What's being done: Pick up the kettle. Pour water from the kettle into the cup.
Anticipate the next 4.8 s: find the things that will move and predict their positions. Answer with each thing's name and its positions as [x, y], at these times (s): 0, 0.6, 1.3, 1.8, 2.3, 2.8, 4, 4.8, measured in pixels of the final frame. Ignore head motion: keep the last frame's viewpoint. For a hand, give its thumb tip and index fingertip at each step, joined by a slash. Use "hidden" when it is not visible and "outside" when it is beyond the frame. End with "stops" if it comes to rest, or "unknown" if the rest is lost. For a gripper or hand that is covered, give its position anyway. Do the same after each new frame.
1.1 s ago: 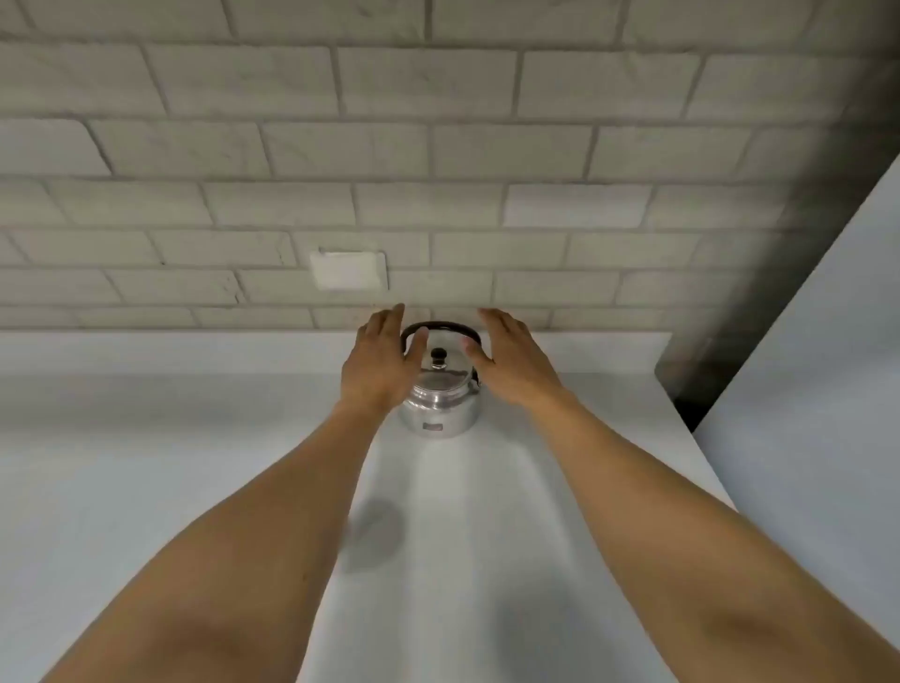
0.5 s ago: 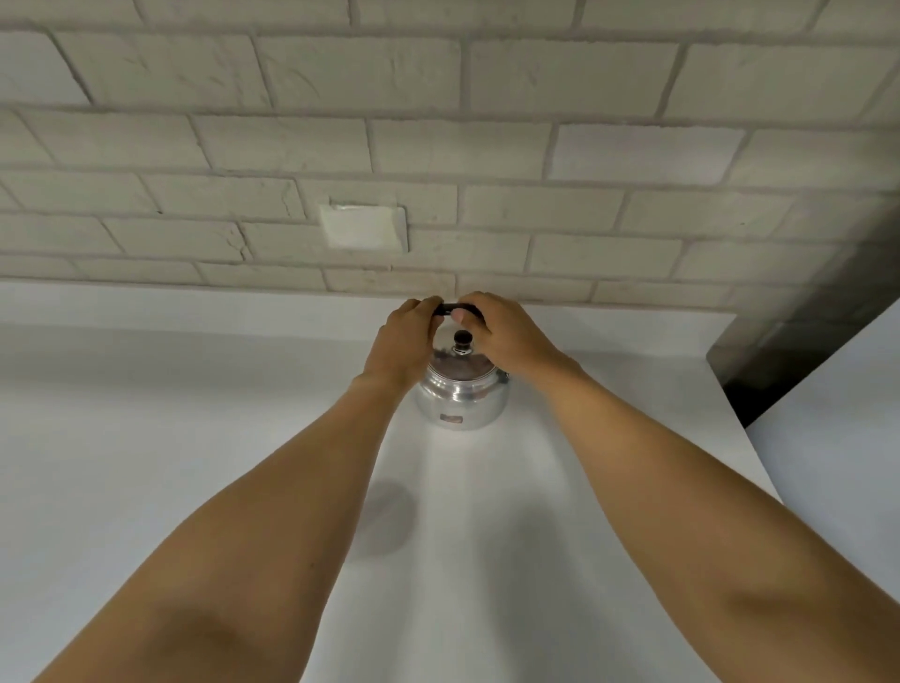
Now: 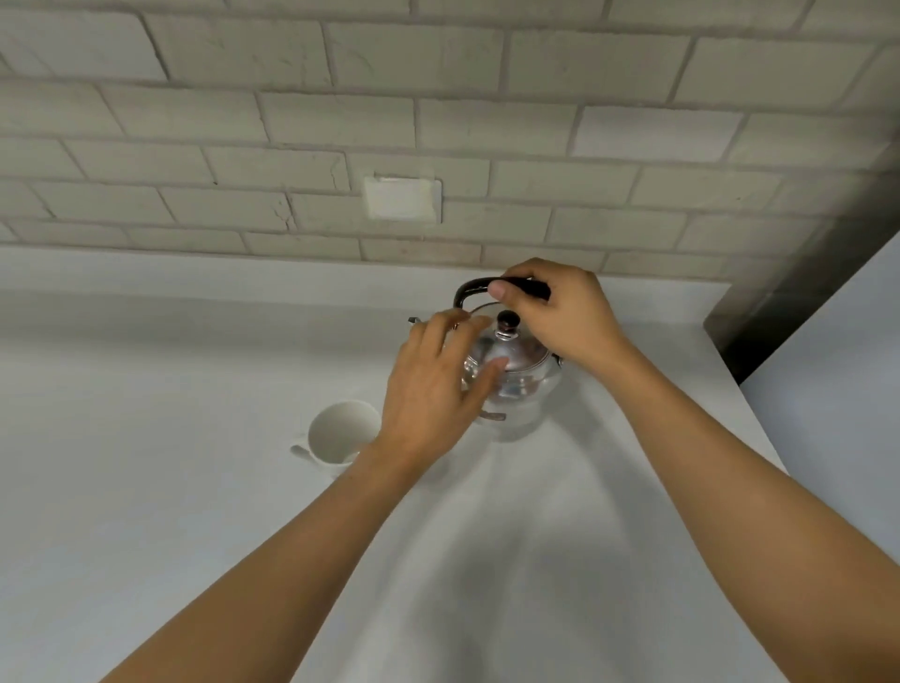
silver kettle with black handle: [505, 369] [475, 452] [456, 444] [450, 437] [447, 432] [443, 423] [433, 410] [420, 411]
left hand: [497, 359]/[481, 321] [503, 454]/[463, 382] [472, 429]/[434, 372] [460, 417]/[428, 365] [451, 412]/[423, 363] [445, 400]/[423, 353] [431, 390]/[421, 347] [422, 392]/[405, 348]
right hand: [495, 283]/[498, 283] [454, 363]/[459, 352] [356, 363]/[369, 340] [328, 361]/[339, 340] [313, 361]/[327, 340] [306, 355]/[331, 332] [299, 350]/[315, 321] [286, 350]/[311, 322]

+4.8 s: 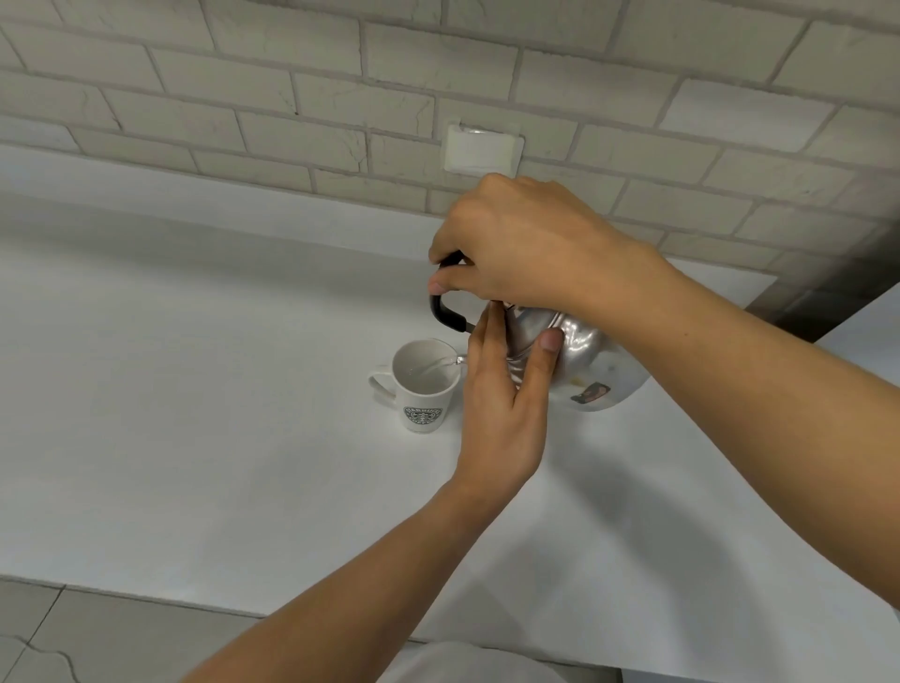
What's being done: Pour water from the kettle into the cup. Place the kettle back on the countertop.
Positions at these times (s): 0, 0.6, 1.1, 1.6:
silver kettle with black handle: [562, 337] [566, 376] [575, 345] [544, 286]
left hand: [546, 326]/[521, 287] [531, 349]/[493, 316] [533, 276]/[541, 263] [514, 232]/[517, 228]
right hand: [423, 272]/[437, 252] [552, 276]/[556, 255] [598, 267]/[600, 243] [587, 251]/[584, 240]

